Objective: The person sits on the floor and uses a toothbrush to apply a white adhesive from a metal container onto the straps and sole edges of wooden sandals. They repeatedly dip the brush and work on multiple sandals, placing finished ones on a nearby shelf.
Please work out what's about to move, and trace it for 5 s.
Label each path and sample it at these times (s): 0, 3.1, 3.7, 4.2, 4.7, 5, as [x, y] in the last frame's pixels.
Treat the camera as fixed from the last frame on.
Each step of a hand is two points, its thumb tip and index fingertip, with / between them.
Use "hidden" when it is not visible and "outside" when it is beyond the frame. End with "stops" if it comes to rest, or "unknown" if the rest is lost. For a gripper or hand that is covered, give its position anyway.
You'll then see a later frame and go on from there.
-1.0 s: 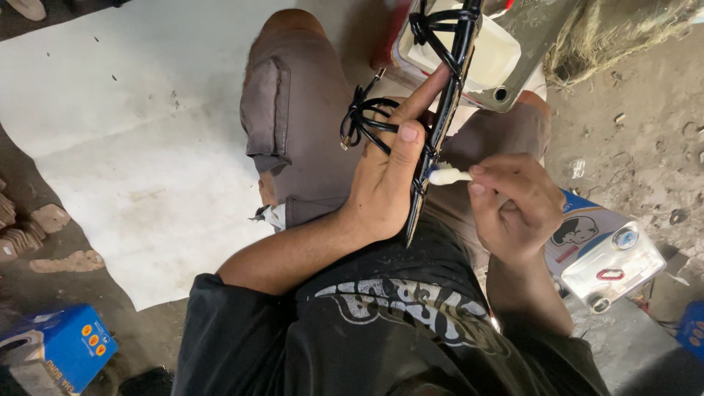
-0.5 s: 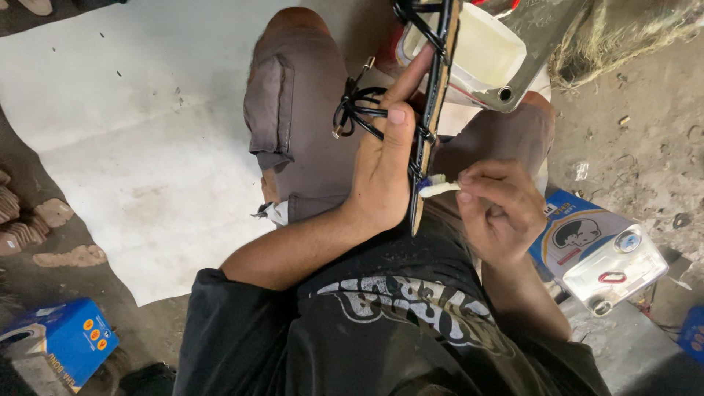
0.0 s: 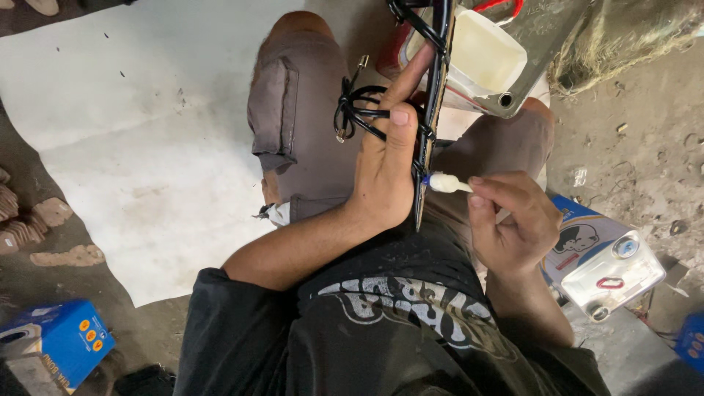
white and blue toothbrush: [469, 187] [523, 124] [518, 121] [540, 120] [511, 103] [504, 107]
black strappy sandal with tan sole: [433, 105] [544, 0] outside outside outside outside
right hand: [478, 184]/[482, 180] [493, 103]/[497, 92] [493, 101]/[497, 82] [506, 104]/[516, 86] [475, 93]/[480, 70] [464, 104]/[465, 84]

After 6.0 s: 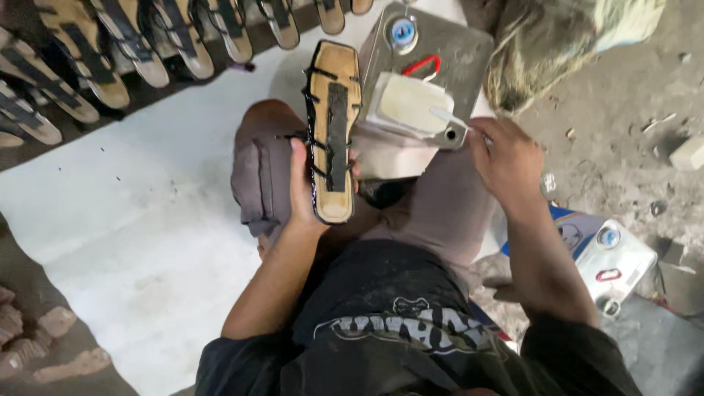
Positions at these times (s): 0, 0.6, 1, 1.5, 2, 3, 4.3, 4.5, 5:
white and blue toothbrush: [466, 126] [453, 172] [410, 211] [412, 209] [422, 230] [478, 213] [420, 195] [425, 199] [430, 194]
black strappy sandal with tan sole: [333, 134] [358, 139] [364, 144] [368, 152] [359, 142] [396, 134] [380, 163] [381, 164] [386, 168]
left hand: [293, 146]/[344, 148] [322, 157]/[365, 166] [336, 162]/[363, 142] [340, 156]/[360, 127] [330, 144]/[369, 155] [395, 165]/[376, 142] [376, 189]/[372, 181] [377, 188]/[376, 173] [386, 197]/[373, 149]
right hand: [473, 138]/[471, 130] [458, 173]/[455, 162] [418, 211]/[417, 203] [418, 212]/[418, 208] [397, 230]/[411, 206] [428, 178]/[453, 175] [425, 203]/[421, 193] [428, 202]/[426, 192] [433, 193]/[434, 188]

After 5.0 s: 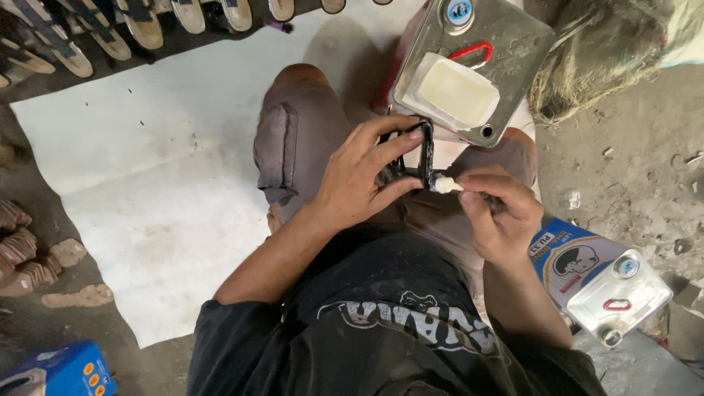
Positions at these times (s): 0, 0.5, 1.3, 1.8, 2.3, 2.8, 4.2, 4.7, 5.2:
white and blue toothbrush: [464, 189] [484, 138] [475, 165] [475, 166] [471, 182] [487, 141] [461, 184] [473, 215] [477, 190]
black strappy sandal with tan sole: [425, 156] [426, 190] [417, 189] [412, 190] [415, 180] [415, 206] [421, 189] [421, 176] [432, 182]
left hand: [418, 186]/[416, 133] [418, 182]/[439, 125] [412, 168]/[432, 112] [407, 166]/[426, 111] [408, 165]/[429, 110] [404, 169]/[427, 121] [397, 179]/[418, 177] [401, 174]/[423, 171] [417, 196]/[427, 196]
right hand: [467, 189]/[469, 184] [487, 144]/[494, 132] [475, 163]/[480, 160] [483, 166]/[485, 163] [475, 177]/[480, 175] [489, 146]/[491, 140] [467, 187]/[465, 176] [474, 215]/[475, 206] [481, 188]/[486, 184]

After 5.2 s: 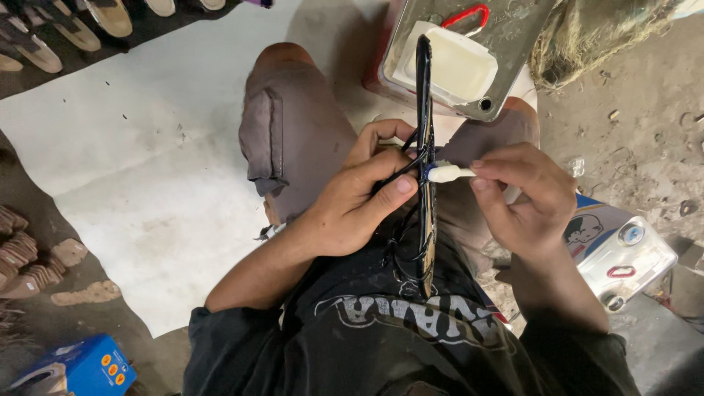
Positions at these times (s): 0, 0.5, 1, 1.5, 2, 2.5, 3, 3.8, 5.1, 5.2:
white and blue toothbrush: [474, 173] [475, 179] [468, 195] [468, 210] [494, 203] [515, 59] [518, 73] [521, 77] [535, 75] [539, 87]
black strappy sandal with tan sole: [426, 167] [423, 166] [414, 150] [409, 145] [409, 152] [385, 110] [378, 79] [405, 85] [397, 47] [399, 48]
left hand: [410, 183]/[420, 181] [407, 182]/[420, 180] [404, 172]/[418, 164] [401, 168]/[414, 154] [385, 153]/[399, 156] [357, 84]/[397, 83] [366, 94]/[392, 53] [391, 108]/[401, 40] [389, 66]/[388, 3] [393, 66]/outside
right hand: [478, 170]/[484, 166] [481, 177]/[484, 173] [468, 193]/[471, 189] [473, 205]/[478, 203] [496, 190]/[497, 182] [496, 61]/[496, 46] [517, 82]/[517, 67] [522, 84]/[523, 70] [535, 85]/[537, 67] [535, 95]/[536, 78]

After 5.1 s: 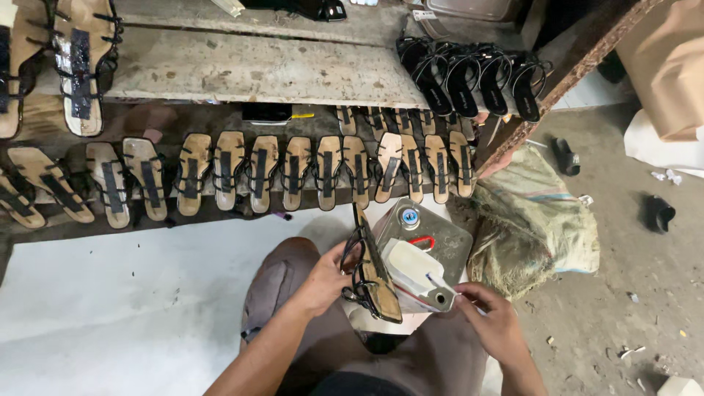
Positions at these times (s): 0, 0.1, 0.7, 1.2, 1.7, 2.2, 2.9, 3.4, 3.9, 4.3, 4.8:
white and blue toothbrush: [456, 293] [460, 299] [415, 322] [420, 327] [426, 316] [430, 332] [456, 308] [422, 324] [425, 335] [434, 343] [458, 304]
black strappy sandal with tan sole: [374, 267] [375, 268] [380, 274] [377, 278] [381, 282] [381, 281] [366, 280] [384, 285] [382, 286] [382, 285] [349, 265]
left hand: [369, 277]/[369, 245] [372, 277]/[369, 243] [375, 316]/[373, 258] [378, 319]/[371, 265] [380, 327]/[371, 272] [378, 324]/[371, 270] [358, 308]/[359, 262] [378, 328]/[375, 274] [380, 326]/[372, 272] [375, 316]/[369, 273] [334, 264]/[378, 261]
right hand: [458, 298]/[457, 288] [459, 303]/[457, 293] [419, 322]/[417, 311] [423, 324]/[424, 318] [428, 316]/[428, 309] [433, 330]/[435, 321] [454, 309]/[449, 300] [424, 329]/[423, 318] [426, 336]/[425, 327] [444, 345]/[442, 338] [426, 322]/[440, 317]

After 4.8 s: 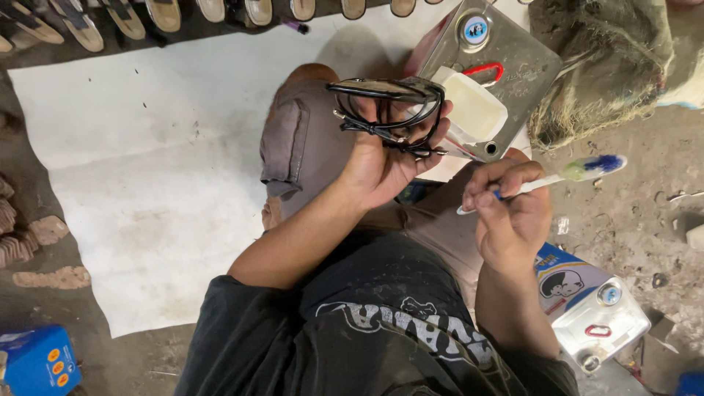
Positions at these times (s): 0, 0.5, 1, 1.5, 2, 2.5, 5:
white and blue toothbrush: [541, 183] [548, 187] [632, 182] [573, 242] [600, 231] [616, 151] [541, 168]
black strappy sandal with tan sole: [385, 103] [392, 109] [471, 162] [481, 172] [474, 206] [487, 205] hidden
left hand: [364, 101]/[430, 99] [374, 121]/[434, 108] [442, 197]/[448, 124] [416, 146]/[419, 103] [447, 166]/[474, 158] [437, 185]/[451, 125] outside
right hand: [484, 199]/[506, 194] [479, 193]/[508, 189] [552, 205]/[564, 197] [501, 225]/[545, 222] [513, 231]/[550, 225] [518, 203]/[563, 179] [503, 176]/[513, 168]

